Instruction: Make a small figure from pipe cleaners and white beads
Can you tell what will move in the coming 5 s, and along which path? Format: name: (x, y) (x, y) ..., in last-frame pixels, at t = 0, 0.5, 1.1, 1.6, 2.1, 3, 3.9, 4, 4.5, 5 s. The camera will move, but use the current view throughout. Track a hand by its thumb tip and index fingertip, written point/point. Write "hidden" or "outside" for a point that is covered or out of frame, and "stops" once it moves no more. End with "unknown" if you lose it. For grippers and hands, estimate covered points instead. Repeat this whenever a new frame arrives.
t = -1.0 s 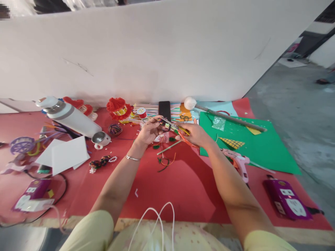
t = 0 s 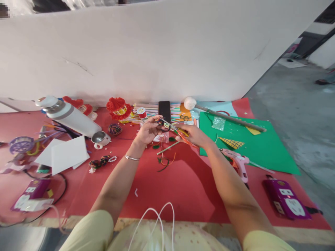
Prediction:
scissors with orange and yellow handles: (179, 131) (179, 132) (179, 133) (178, 134) (177, 134) (176, 135) (176, 135) (176, 135) (197, 125) (203, 128)
left hand: (158, 126)/(161, 117) (158, 126)/(161, 118) (158, 130)/(162, 125) (160, 132)/(165, 128) (158, 133)/(165, 128) (159, 133)/(166, 130) (159, 133)/(165, 130) (159, 133)/(166, 129) (157, 125)/(160, 122) (156, 126)/(161, 122)
right hand: (176, 138)/(172, 127) (176, 138)/(172, 131) (176, 139)/(170, 136) (175, 141)/(174, 140) (175, 142)/(173, 140) (174, 142)/(171, 138) (172, 143)/(168, 138) (174, 141)/(170, 137) (196, 123)/(198, 119) (171, 138)/(171, 136)

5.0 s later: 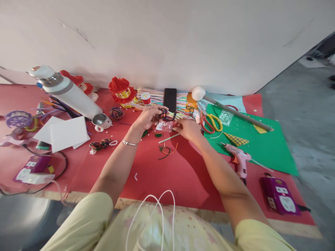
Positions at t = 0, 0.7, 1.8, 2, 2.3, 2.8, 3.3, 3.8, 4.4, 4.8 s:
multicolored braided craft figure: (164, 115) (167, 113) (175, 117) (176, 118) (176, 117) (176, 115) stops
small green yarn tuft: (177, 124) (178, 117) (179, 114) (179, 114) (180, 115) (179, 114) (178, 114) (174, 110) (170, 110) (167, 107)
left hand: (162, 113)/(167, 109) (165, 110)/(167, 105) (182, 124)/(180, 116) (181, 122)/(179, 118) (180, 121)/(178, 116) (179, 120)/(179, 113) (182, 122)/(180, 116) (176, 117)/(174, 114) (170, 109)/(168, 112) (168, 109)/(165, 110)
right hand: (175, 128)/(175, 126) (176, 120)/(177, 121) (179, 113)/(180, 116) (181, 114)/(179, 113) (182, 115)/(179, 113) (181, 117)/(178, 114) (180, 115)/(179, 116) (180, 114)/(179, 109) (176, 120)/(174, 112) (176, 120)/(175, 112)

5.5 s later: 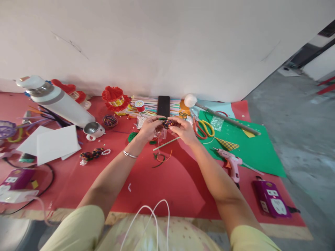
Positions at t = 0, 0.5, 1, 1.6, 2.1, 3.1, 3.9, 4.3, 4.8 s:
multicolored braided craft figure: (167, 124) (169, 131) (169, 137) (169, 137) (169, 137) (169, 137) (169, 134) (172, 129) (173, 127)
small green yarn tuft: (161, 118) (159, 119) (168, 122) (168, 121) (169, 123) (168, 120) (161, 117) (164, 121) (164, 121)
left hand: (165, 121)/(164, 119) (156, 118)/(159, 115) (168, 124)/(169, 117) (169, 124)/(166, 123) (169, 122)/(167, 122) (168, 123)/(164, 124) (163, 120)/(158, 121) (163, 122)/(161, 120) (167, 125)/(166, 123)
right hand: (170, 128)/(167, 120) (170, 134)/(165, 130) (171, 123)/(170, 123) (169, 125)/(169, 122) (168, 128)/(169, 132) (168, 125)/(168, 129) (165, 140)/(168, 135) (167, 133)/(168, 129) (169, 128)/(169, 123)

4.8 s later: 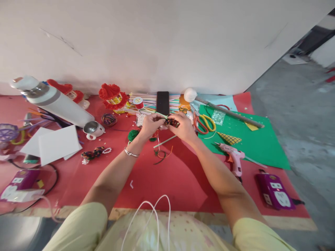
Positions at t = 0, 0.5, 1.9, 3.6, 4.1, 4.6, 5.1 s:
multicolored braided craft figure: (172, 123) (172, 121) (165, 116) (162, 122) (170, 147) (168, 148) (168, 148)
small green yarn tuft: (163, 117) (165, 115) (162, 109) (160, 114) (173, 152) (166, 159) (168, 160)
left hand: (166, 121)/(165, 119) (167, 117)/(163, 116) (164, 114)/(160, 114) (159, 122)/(158, 118) (169, 151)/(172, 154) (165, 147)/(168, 148) (166, 160)/(167, 162)
right hand: (169, 124)/(168, 119) (169, 123)/(169, 116) (164, 125)/(168, 107) (162, 135)/(161, 138) (184, 112)/(183, 115) (198, 109)/(199, 111) (205, 114)/(203, 116)

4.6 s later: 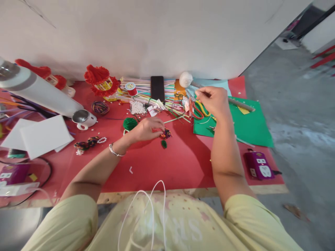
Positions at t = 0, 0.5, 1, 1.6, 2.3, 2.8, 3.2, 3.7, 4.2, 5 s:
multicolored braided craft figure: (165, 134) (165, 134) (165, 134) (163, 135) (155, 114) (156, 111) (156, 109) (158, 111) (162, 117) (177, 156)
small green yarn tuft: (164, 144) (166, 145) (163, 123) (168, 122) (162, 117) (161, 115) (160, 112) (163, 130) (167, 140) (167, 140)
left hand: (163, 133)/(165, 133) (164, 145)/(164, 147) (162, 126)/(163, 126) (162, 139)/(168, 133) (158, 119)/(159, 108) (156, 117)/(159, 106) (157, 115)/(158, 105) (157, 113)/(157, 107) (161, 119)/(162, 112) (177, 157)/(181, 154)
right hand: (196, 91)/(196, 94) (203, 96)/(201, 99) (166, 130)/(159, 121) (171, 123)/(171, 121) (163, 119)/(164, 116) (160, 116)/(162, 115) (159, 115)/(162, 115) (162, 133)/(163, 132) (232, 96)/(228, 99) outside/(292, 21)

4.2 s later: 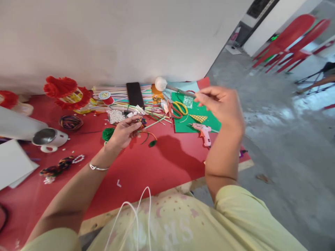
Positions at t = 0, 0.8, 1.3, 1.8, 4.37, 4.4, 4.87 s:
multicolored braided craft figure: (142, 123) (163, 157) (160, 148) (158, 142) (143, 129) (144, 128) (146, 130)
pink hot glue gun: (204, 131) (204, 131) (204, 131) (209, 130) (224, 127) (224, 126) (208, 127)
left hand: (141, 124)/(141, 117) (162, 158)/(167, 154) (160, 147)/(160, 143) (158, 143)/(156, 139) (144, 130)/(142, 128) stops
right hand: (197, 97)/(195, 99) (242, 37)/(223, 39) (197, 121)/(202, 120) (211, 136)/(210, 131) (215, 133)/(225, 125) (215, 133)/(225, 125) (210, 134)/(214, 124)

